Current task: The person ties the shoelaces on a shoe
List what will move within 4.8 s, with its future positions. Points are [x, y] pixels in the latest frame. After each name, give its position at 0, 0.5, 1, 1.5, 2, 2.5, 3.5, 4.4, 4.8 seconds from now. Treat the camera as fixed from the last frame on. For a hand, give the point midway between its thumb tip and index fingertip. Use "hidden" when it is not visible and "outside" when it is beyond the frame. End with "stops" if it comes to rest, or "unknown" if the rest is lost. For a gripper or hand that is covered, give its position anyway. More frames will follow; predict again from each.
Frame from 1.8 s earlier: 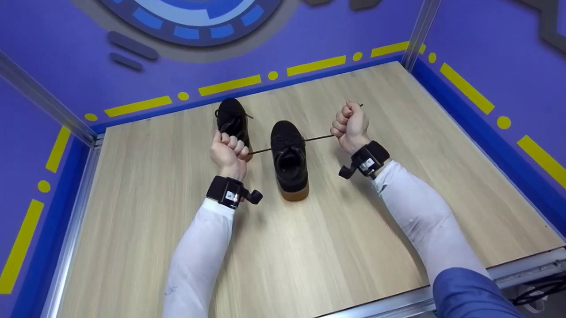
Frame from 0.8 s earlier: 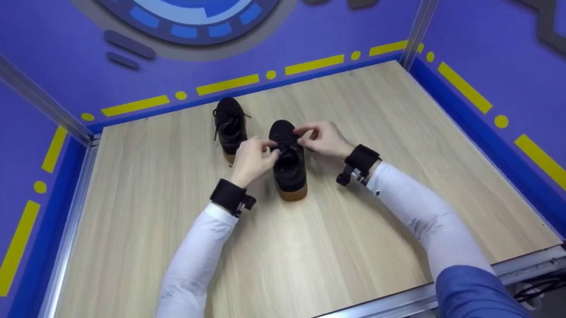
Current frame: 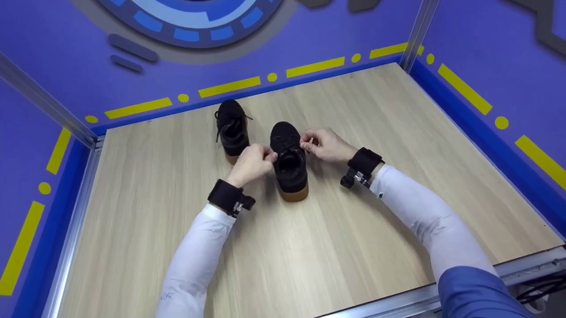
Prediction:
black shoelace: [287, 148] [289, 149] [289, 147] [290, 145] [290, 144] [292, 143] [287, 130] [285, 136] [284, 139]
left hand: [277, 163] [285, 160] [287, 148] [286, 140] [287, 139] [289, 139] [292, 139] [284, 149] [288, 139]
right hand: [305, 150] [304, 151] [304, 151] [304, 151] [305, 151] [308, 146] [285, 109] [229, 147] [255, 132]

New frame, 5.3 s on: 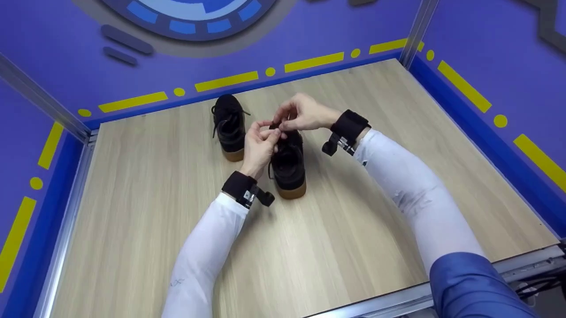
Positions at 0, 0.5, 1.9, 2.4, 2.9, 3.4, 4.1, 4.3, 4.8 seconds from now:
black shoelace: [279, 130] [282, 135] [282, 136] [280, 137] [286, 142] [293, 141] [289, 138] stops
left hand: [281, 131] [282, 133] [281, 138] [278, 142] [284, 157] [301, 147] [291, 136] stops
right hand: [282, 130] [282, 136] [285, 141] [286, 141] [287, 141] [289, 139] [290, 140] [289, 139] [287, 135]

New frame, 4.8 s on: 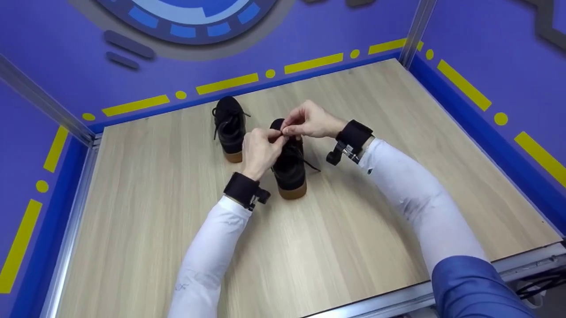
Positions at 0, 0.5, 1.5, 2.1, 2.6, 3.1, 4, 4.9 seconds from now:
left hand: [290, 139] [287, 137] [287, 138] [287, 140] [288, 142] [286, 143] [286, 139] [277, 151]
right hand: [286, 136] [291, 157] [289, 142] [292, 139] [291, 142] [291, 142] [288, 137] [299, 137]

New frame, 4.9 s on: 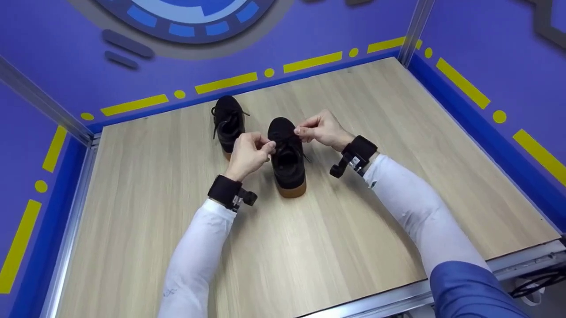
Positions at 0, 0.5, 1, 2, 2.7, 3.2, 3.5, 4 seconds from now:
black shoe with brown sole: [287, 157] [287, 157] [284, 158] [284, 150] [283, 130] [282, 121] [282, 118] [281, 114]
black shoelace: [285, 140] [284, 144] [282, 143] [282, 134] [280, 116] [280, 108] [280, 105] [279, 101]
left hand: [276, 150] [273, 155] [275, 150] [284, 155] [282, 133] [282, 123] [281, 120] [282, 116]
right hand: [298, 135] [301, 140] [299, 144] [299, 152] [296, 133] [295, 124] [294, 121] [293, 116]

